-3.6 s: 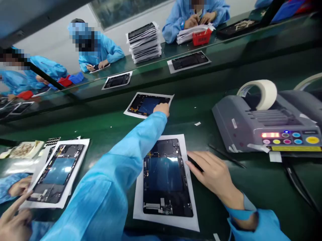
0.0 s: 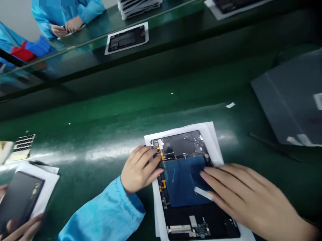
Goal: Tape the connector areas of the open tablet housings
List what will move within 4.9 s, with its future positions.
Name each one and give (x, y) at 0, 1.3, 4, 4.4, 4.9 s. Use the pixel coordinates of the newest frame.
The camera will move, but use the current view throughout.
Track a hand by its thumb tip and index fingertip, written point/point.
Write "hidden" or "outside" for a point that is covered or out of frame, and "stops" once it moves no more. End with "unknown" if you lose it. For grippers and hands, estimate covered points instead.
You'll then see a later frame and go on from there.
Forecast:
black tweezers: (274, 147) hidden (221, 159) (200, 152) (198, 151)
white tape strip: (203, 193) (163, 160) (167, 157) stops
left hand: (161, 167)/(160, 157) (168, 170)/(170, 160) (165, 168)/(166, 162) stops
right hand: (215, 194)/(207, 182) (181, 163)/(170, 162) (206, 163)/(199, 158) (186, 153)/(187, 157) (184, 151)/(185, 158)

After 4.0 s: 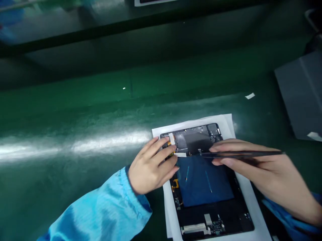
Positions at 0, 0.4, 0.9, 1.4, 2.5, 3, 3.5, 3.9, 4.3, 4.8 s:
black tweezers: (241, 155) (214, 145) (212, 143) (214, 146) (223, 155) (219, 163) (216, 146) (215, 144) (214, 143) (299, 178)
left hand: (177, 166)/(177, 159) (177, 166)/(178, 160) (177, 165)/(178, 160) (176, 165)/(178, 159) (176, 165)/(178, 159) (176, 166)/(178, 159) (175, 166)/(178, 157) (175, 166)/(178, 158) (174, 165)/(181, 156) (167, 162)/(182, 152)
right hand: (227, 160)/(217, 154) (205, 149)/(203, 154) (203, 147)/(202, 154) (203, 151)/(200, 156) (207, 157)/(204, 153) (203, 166)/(202, 159) (202, 151)/(199, 154) (202, 149)/(197, 152) (198, 148)/(195, 149) (295, 181)/(294, 170)

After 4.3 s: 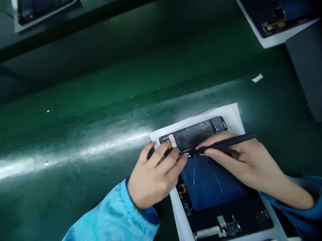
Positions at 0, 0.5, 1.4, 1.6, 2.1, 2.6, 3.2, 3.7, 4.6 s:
black tweezers: (221, 145) (309, 167) outside stops
white tape strip: hidden hidden hidden (241, 157) (239, 161) (223, 165) (223, 155) (212, 157) (227, 165)
left hand: (178, 169)/(185, 157) (170, 164)/(185, 152) (228, 157)/(209, 152) (217, 143)/(210, 145) (237, 135)/(222, 138) (219, 145)/(213, 141) (216, 144)/(214, 139) (219, 145)/(219, 139) (219, 153)/(216, 137)
right hand: (203, 149)/(199, 149) (314, 170)/(312, 158) unknown

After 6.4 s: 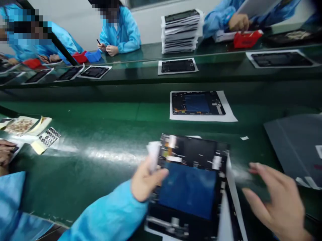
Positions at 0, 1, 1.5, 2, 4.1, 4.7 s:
open tablet housing on white sheet: (189, 187) (100, 137) stops
open tablet housing on white sheet: (198, 104) (204, 185) (201, 189) (199, 193) stops
white tape strip: (172, 141) hidden hidden (96, 118) stops
white tape strip: (174, 159) hidden hidden hidden hidden (104, 123)
white tape strip: (217, 162) hidden hidden (112, 122) stops
white tape strip: hidden hidden outside (190, 160) (183, 151) (183, 151)
white tape strip: hidden hidden hidden hidden (305, 206) (188, 176)
left hand: (166, 167)/(167, 153) (194, 172)/(202, 168) unknown
right hand: (241, 180)/(254, 160) (259, 215)/(251, 203) outside (196, 166)/(193, 163) (308, 216)/(301, 207) (196, 176)/(188, 168)

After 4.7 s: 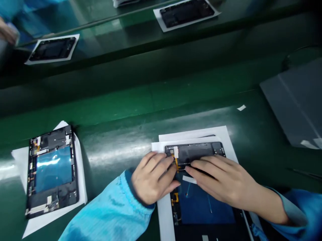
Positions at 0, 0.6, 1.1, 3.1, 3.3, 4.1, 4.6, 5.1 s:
white tape strip: (189, 179) (187, 186) (183, 170) hidden hidden hidden hidden hidden
white tape strip: hidden hidden hidden (237, 184) (226, 180) (226, 182) (238, 185) (222, 186)
left hand: (180, 181)/(175, 167) (180, 189)/(181, 169) (181, 179)/(184, 169) (211, 171)/(199, 166) (219, 164)/(209, 165) (226, 160)/(216, 163) (233, 169)/(218, 167) (213, 161)/(208, 162)
right hand: (198, 177)/(187, 169) (189, 180)/(179, 161) (203, 177)/(185, 172) (246, 187)/(242, 176) (230, 173)/(227, 161) (234, 178)/(232, 170) (244, 180)/(242, 173) (228, 179)/(219, 163)

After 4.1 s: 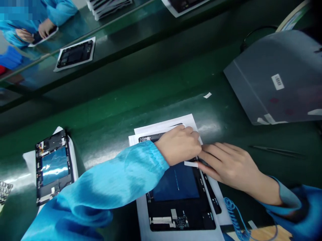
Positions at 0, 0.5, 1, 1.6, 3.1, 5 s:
white tape strip: (191, 164) (199, 165) (188, 168) (185, 162) hidden hidden
left hand: (194, 146)/(185, 150) (195, 152)/(185, 153) (180, 148)/(179, 149) (181, 147)/(181, 148) (181, 156)/(184, 147) unknown
right hand: (197, 160)/(197, 154) (204, 160)/(202, 155) (194, 162)/(188, 149) (191, 158)/(185, 142) (195, 153)/(189, 150) unknown

